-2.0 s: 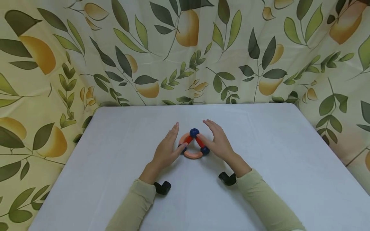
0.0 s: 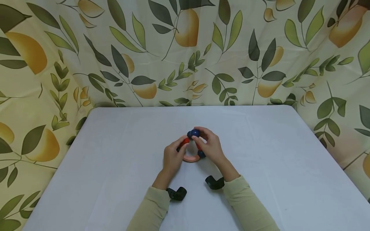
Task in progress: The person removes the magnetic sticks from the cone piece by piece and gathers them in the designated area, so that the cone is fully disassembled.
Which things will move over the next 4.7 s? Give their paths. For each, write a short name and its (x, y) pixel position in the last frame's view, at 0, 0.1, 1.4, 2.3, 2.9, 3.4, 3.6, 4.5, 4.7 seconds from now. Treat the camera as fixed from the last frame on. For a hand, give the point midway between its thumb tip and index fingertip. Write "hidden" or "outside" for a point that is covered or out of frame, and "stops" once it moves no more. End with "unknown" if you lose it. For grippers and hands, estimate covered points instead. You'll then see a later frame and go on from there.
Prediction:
blue magnetic ball: (195, 133) (196, 134) (192, 139) (193, 141) (193, 141) (193, 138) (192, 134) (193, 131) (193, 130)
red magnetic stick: (198, 146) (199, 146) (194, 152) (194, 155) (195, 156) (195, 154) (197, 153) stops
blue magnetic ball: (201, 154) (201, 155) (194, 163) stops
left hand: (194, 140) (193, 139) (186, 140) (202, 147) (201, 148) (203, 148) (205, 148) (202, 133) (202, 134)
right hand: (200, 133) (200, 133) (200, 137) (197, 139) (197, 140) (197, 137) (197, 134) (199, 128) (199, 128)

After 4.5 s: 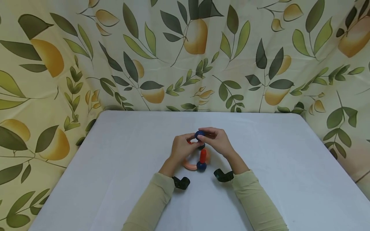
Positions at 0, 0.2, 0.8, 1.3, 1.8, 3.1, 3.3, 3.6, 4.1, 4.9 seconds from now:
blue magnetic ball: (199, 135) (200, 135) (208, 132) (221, 134) (220, 140) stops
blue magnetic ball: (201, 146) (201, 146) (201, 146) (201, 146) (201, 146) (201, 146) (201, 146) (196, 143) stops
left hand: (208, 138) (208, 139) (209, 138) (209, 138) (210, 138) (209, 166) (209, 165) (208, 162) stops
right hand: (205, 133) (205, 133) (215, 129) (225, 132) (225, 137) (224, 146) (220, 149) (214, 153) (208, 153) (213, 151)

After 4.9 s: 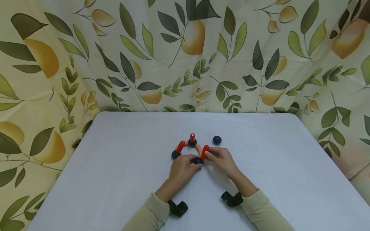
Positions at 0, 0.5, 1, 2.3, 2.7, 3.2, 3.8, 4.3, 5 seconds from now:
red magnetic stick: (205, 152) (216, 156) stops
red magnetic stick: (180, 146) (180, 146) (180, 146) (180, 146) (180, 146) (180, 145) (181, 145) (199, 148) (224, 158)
left hand: (208, 160) (207, 160) (207, 160) (184, 150) stops
right hand: (211, 151) (223, 155) (224, 157) (196, 147) (187, 146) (187, 143) (189, 144) (206, 145) (230, 155)

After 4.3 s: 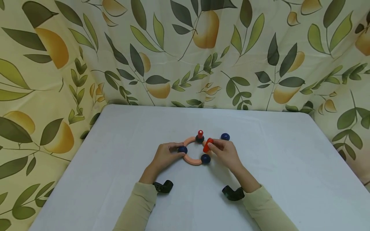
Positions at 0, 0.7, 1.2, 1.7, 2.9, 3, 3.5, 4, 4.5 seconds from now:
red magnetic stick: (208, 146) (233, 156) (232, 156) (231, 155) hidden hidden (233, 155) stops
red magnetic stick: (200, 134) (200, 134) (200, 134) (200, 134) (200, 134) (198, 135) (198, 134) (202, 134) (218, 136)
left hand: (191, 149) (191, 149) (191, 149) (192, 149) (208, 139) stops
right hand: (215, 143) (239, 153) (238, 154) (237, 153) (213, 134) (208, 135) (203, 133) (208, 132) (226, 133)

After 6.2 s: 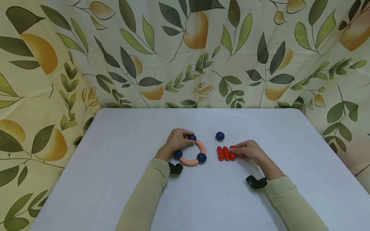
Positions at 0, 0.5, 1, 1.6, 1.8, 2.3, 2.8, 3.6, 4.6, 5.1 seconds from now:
curved peach magnetic stick: (188, 162) (188, 162) (188, 162) (188, 162) (191, 163) (192, 164) (192, 166) (193, 167) (190, 167) (216, 158)
left hand: (201, 138) (201, 138) (197, 136) (205, 158) (204, 161) (200, 165) (203, 164) (200, 161) (189, 157) (190, 157)
right hand: (237, 150) (237, 150) (239, 148) (227, 146) (217, 150) (207, 156) (207, 156) (206, 155) (200, 168) (226, 162)

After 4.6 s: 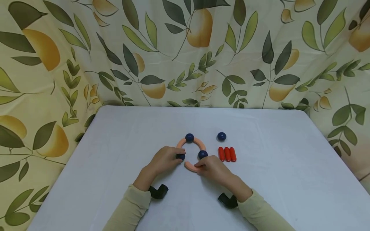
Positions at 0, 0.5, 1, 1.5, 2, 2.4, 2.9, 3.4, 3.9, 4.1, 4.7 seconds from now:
curved peach magnetic stick: (191, 167) (217, 159) (244, 153) (242, 153) (239, 154) stops
blue magnetic ball: (180, 156) (180, 157) (181, 156) (181, 157) (181, 157) (181, 157) (183, 162) (185, 161) (186, 163) (190, 163) (194, 162)
blue magnetic ball: (202, 155) (202, 155) (202, 155) (202, 155) (202, 155) (202, 155) (202, 154) (203, 151) (203, 148) (201, 145) (195, 142)
blue magnetic ball: (189, 138) (189, 138) (189, 138) (189, 138) (189, 138) (189, 138) (184, 140) (183, 140) (181, 141) (178, 144) (174, 148)
curved peach magnetic stick: (181, 143) (182, 143) (181, 143) (181, 143) (181, 143) (181, 143) (178, 147) (178, 147) (178, 148) (178, 151) (185, 164)
curved peach magnetic stick: (199, 144) (199, 144) (199, 144) (199, 144) (199, 144) (199, 144) (195, 143) (195, 143) (194, 141) (190, 140) (183, 141)
left hand: (190, 157) (191, 157) (191, 157) (190, 157) (189, 157) (189, 158) (191, 162) (193, 165) (188, 161) (191, 163) (195, 163)
right hand: (201, 168) (227, 163) (251, 155) (249, 158) (246, 158) (245, 152) (208, 156) (190, 162) (192, 163) (196, 163) (199, 162)

